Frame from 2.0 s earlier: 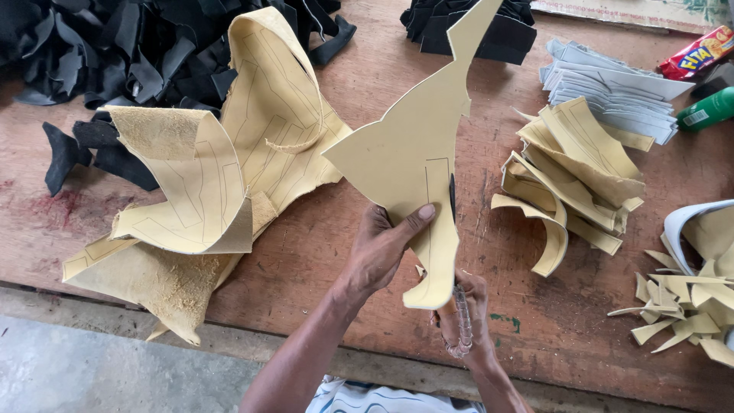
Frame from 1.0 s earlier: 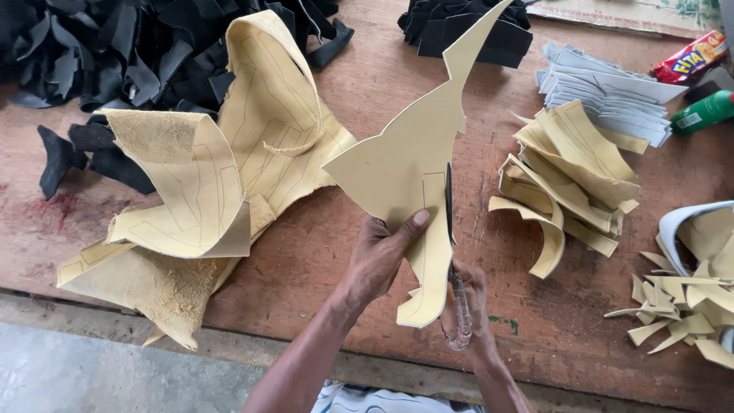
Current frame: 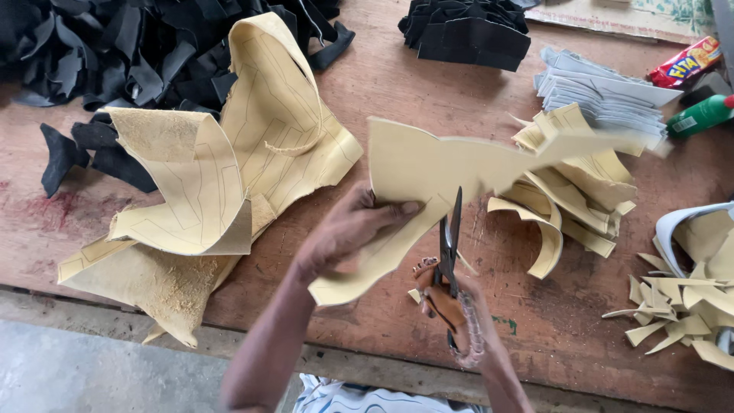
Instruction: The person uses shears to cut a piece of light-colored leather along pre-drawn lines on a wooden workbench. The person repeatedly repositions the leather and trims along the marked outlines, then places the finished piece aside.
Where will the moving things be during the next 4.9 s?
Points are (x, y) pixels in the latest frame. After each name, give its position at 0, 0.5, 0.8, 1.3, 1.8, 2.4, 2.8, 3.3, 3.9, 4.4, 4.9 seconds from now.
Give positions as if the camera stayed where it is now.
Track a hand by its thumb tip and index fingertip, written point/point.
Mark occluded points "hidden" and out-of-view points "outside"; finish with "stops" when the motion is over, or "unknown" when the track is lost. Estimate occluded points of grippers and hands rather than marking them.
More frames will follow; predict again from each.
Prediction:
large shears with wrapped handles: (448, 266) (450, 283) (451, 275) (447, 280) (441, 268) (448, 267) (437, 267) (447, 263) (453, 260) (456, 258) (460, 258)
pointed cream leather piece: (430, 172) (438, 203) (443, 199) (461, 195) (440, 191) (444, 192) (459, 190) (476, 203) (477, 190) (484, 195) (491, 197)
left hand: (416, 210)/(426, 202) (407, 232)/(419, 222) (400, 183)/(420, 202) (431, 227)/(428, 194) (420, 215)/(419, 211) (428, 224)/(427, 221) (404, 188)/(411, 177) (423, 186)/(426, 160) (439, 192)/(435, 164) (442, 199)/(435, 146) (444, 205)/(443, 144)
right hand: (426, 286)/(422, 286) (430, 307)/(428, 300) (438, 292)/(432, 296) (431, 286)/(436, 293) (424, 282)/(418, 283) (437, 281)/(427, 287) (437, 280)/(415, 295) (430, 281)/(424, 281) (436, 276)/(426, 277) (445, 272)/(434, 273) (443, 271)/(435, 275)

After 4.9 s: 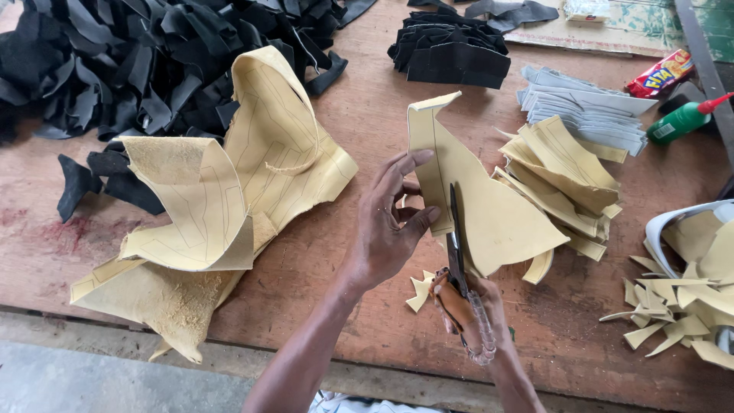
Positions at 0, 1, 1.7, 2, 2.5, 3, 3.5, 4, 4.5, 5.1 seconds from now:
large shears with wrapped handles: (458, 268) (459, 266) (455, 277) (461, 276) (458, 274) (483, 335) (490, 336) (498, 335) stops
pointed cream leather piece: (482, 206) (487, 221) (458, 196) (474, 224) (472, 238) (425, 276) (425, 276) (415, 212) (440, 304) (430, 332)
narrow cream leather strip: hidden hidden (441, 206) (445, 221) (446, 234) (456, 222) (551, 209) stops
left hand: (436, 215)/(432, 158) (452, 240)/(445, 174) (443, 230)/(438, 183) (449, 243)/(443, 191) (451, 257)/(445, 208) (453, 240)/(454, 203) (427, 234)/(418, 223) (399, 265)/(405, 248) (399, 297)/(419, 287) (407, 319)/(413, 315)
right hand: (442, 282)/(435, 287) (441, 274)/(436, 285) (434, 279)/(429, 276) (434, 273)/(430, 276) (440, 284)/(426, 284) (463, 348)/(453, 339) (467, 345)/(457, 342) (474, 345)/(461, 338) (484, 349)/(468, 344) (498, 354)/(469, 346)

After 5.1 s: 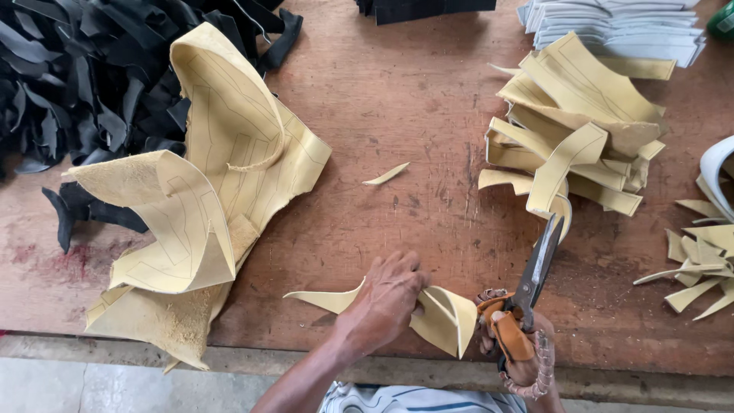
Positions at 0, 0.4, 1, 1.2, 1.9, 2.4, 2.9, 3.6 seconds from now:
large shears with wrapped handles: (525, 298) (525, 298) (498, 319) (527, 341) (582, 312) (573, 299) (508, 259) (479, 244)
pointed cream leather piece: (436, 315) (411, 188) (425, 242) (545, 280) outside outside hidden hidden
left hand: (415, 299)/(421, 295) (389, 192)/(383, 166) (405, 234)/(415, 225) (531, 263)/(551, 245) (683, 297)/(731, 167) (698, 309)/outside (441, 217)/(440, 191) (303, 175)/(308, 157)
right hand: (522, 318)/(492, 311) (506, 317)/(489, 308) (473, 333)/(461, 327) (500, 327)/(485, 318) (539, 319)/(525, 300) (523, 327)/(506, 306) (484, 280)/(473, 275) (465, 262)/(450, 259)

